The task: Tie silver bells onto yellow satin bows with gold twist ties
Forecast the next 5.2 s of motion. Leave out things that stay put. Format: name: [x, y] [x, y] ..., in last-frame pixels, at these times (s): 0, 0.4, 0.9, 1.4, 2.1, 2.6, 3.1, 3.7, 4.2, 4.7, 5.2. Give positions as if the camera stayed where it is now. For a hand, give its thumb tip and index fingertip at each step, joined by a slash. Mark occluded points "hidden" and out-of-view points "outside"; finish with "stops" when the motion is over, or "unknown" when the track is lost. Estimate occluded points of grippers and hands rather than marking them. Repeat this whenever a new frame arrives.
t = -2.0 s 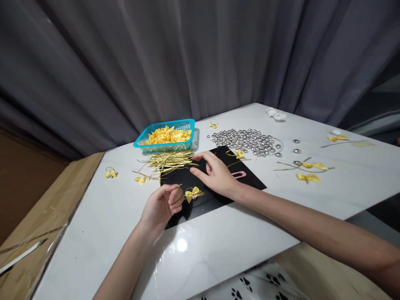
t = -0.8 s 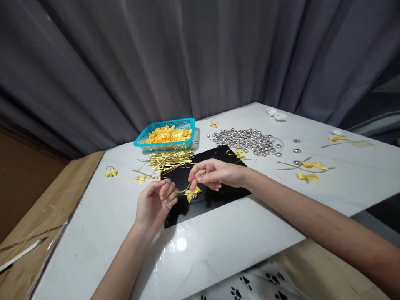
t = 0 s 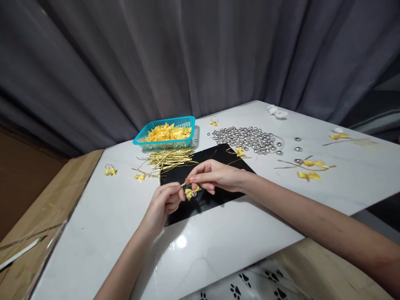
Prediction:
left hand: [181, 185]/[179, 200] [186, 193]/[184, 207] [187, 190]/[191, 201] [187, 190]/[192, 202] [186, 187]/[190, 203] [188, 189]/[191, 204] [188, 190]/[189, 205] [184, 190]/[175, 203] [186, 191]/[175, 202] [187, 192]/[177, 199] [190, 184]/[186, 199]
right hand: [189, 180]/[187, 184] [190, 186]/[187, 177] [187, 184]/[188, 176] [186, 185]/[188, 178] [185, 183]/[189, 179] [185, 185]/[188, 180] [184, 185]/[188, 180] [187, 191]/[190, 191] [185, 192]/[190, 192] [188, 189]/[192, 190] [186, 186]/[191, 186]

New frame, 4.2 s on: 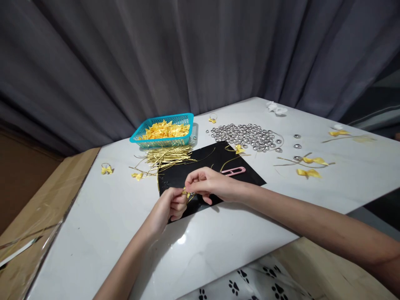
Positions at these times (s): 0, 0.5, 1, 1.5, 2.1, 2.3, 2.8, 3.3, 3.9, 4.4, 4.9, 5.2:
left hand: [184, 190]/[172, 201] [185, 191]/[174, 198] [188, 183]/[183, 198] [187, 185]/[186, 198] [184, 187]/[182, 198] [184, 185]/[181, 198] [185, 185]/[186, 198] [184, 186]/[186, 198] [187, 188]/[187, 199] [186, 186]/[185, 198] [188, 186]/[186, 199] [188, 186]/[186, 182]
right hand: [182, 191]/[188, 191] [186, 188]/[190, 189] [183, 185]/[189, 184] [183, 186]/[189, 187] [186, 183]/[190, 188] [186, 186]/[189, 190] [186, 186]/[189, 189] [186, 182]/[190, 188] [189, 187]/[191, 195] [186, 183]/[189, 191] [188, 187]/[189, 189] [191, 169]/[196, 171]

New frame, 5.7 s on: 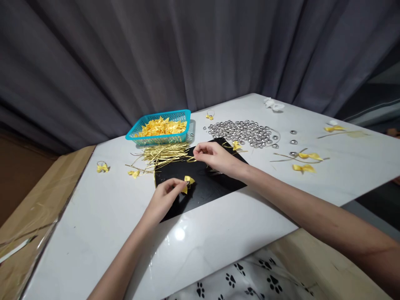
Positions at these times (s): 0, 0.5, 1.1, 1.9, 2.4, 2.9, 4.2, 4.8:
yellow satin bow with silver bell and gold twist tie: [188, 183] [177, 178] [182, 178] [185, 174] [184, 165] [192, 164] [176, 176] [183, 191]
left hand: [186, 182]/[186, 187] [173, 183]/[173, 183] [172, 179]/[177, 175] [181, 182]/[177, 172] [167, 184]/[168, 180] [166, 183]/[165, 183] [172, 179]/[172, 181] [182, 180]/[174, 172]
right hand: [194, 156]/[197, 159] [184, 173]/[188, 176] [189, 174]/[191, 176] [190, 170]/[194, 170] [189, 163]/[192, 164] [195, 161]/[200, 161] [194, 163]/[198, 165] [184, 187]/[186, 187]

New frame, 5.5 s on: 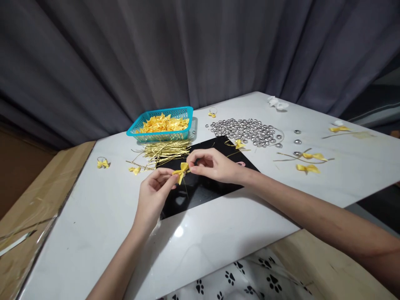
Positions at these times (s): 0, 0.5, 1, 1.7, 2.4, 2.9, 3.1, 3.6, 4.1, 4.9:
yellow satin bow with silver bell and gold twist tie: [182, 172] [183, 179] [182, 179] [183, 176] [182, 177] [186, 179] [185, 180] [187, 186] [184, 183] [183, 183]
left hand: [181, 174]/[176, 174] [186, 175]/[183, 176] [185, 176]/[180, 177] [185, 178]/[179, 176] [184, 175]/[183, 173] [190, 178]/[184, 178] [188, 178]/[183, 179] [187, 182]/[173, 183] [183, 182]/[167, 183] [185, 181]/[168, 183]
right hand: [189, 169]/[192, 170] [187, 181]/[189, 182] [185, 179]/[187, 180] [187, 174]/[188, 176] [188, 175]/[188, 177] [190, 177]/[188, 179] [190, 177]/[188, 180] [192, 182]/[192, 183] [187, 179]/[187, 173] [187, 179]/[187, 179]

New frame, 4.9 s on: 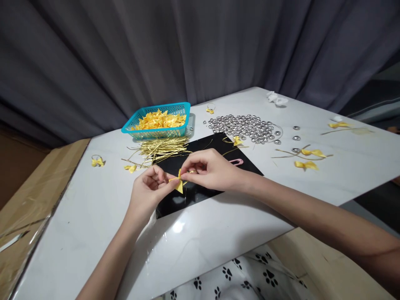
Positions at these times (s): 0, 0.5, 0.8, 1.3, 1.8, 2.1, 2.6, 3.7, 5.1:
yellow satin bow with silver bell and gold twist tie: [179, 182] [180, 180] [180, 180] [180, 182] [178, 180] [178, 177] [177, 177] [179, 177] [167, 168]
left hand: [181, 179]/[163, 182] [179, 177]/[164, 183] [178, 177]/[168, 181] [182, 177]/[170, 180] [181, 176]/[163, 183] [179, 176]/[158, 186] [177, 176]/[156, 186] [178, 178]/[177, 181] [167, 169]/[164, 171]
right hand: [183, 177]/[183, 178] [184, 174]/[186, 178] [187, 174]/[187, 176] [187, 175]/[187, 179] [185, 176]/[186, 178] [182, 174]/[180, 168] [179, 175]/[181, 175] [184, 152]/[175, 172] [194, 181]/[183, 170]

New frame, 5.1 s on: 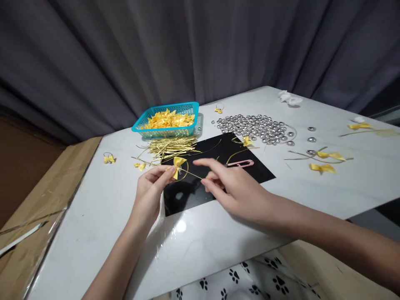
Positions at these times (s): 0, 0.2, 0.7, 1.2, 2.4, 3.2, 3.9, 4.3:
yellow satin bow with silver bell and gold twist tie: [178, 167] [180, 168] [181, 169] [185, 172] [188, 175] [190, 186] stops
left hand: [178, 167]/[175, 169] [180, 169]/[177, 171] [181, 169]/[180, 173] [184, 173]/[184, 178] [187, 176]/[187, 182] [191, 184]/[189, 189] stops
right hand: [205, 181]/[194, 170] [212, 196]/[205, 194] [211, 209]/[203, 211] [201, 181]/[192, 174] [204, 178]/[198, 182] [205, 184]/[195, 188] [205, 184]/[197, 187] [205, 187]/[196, 190]

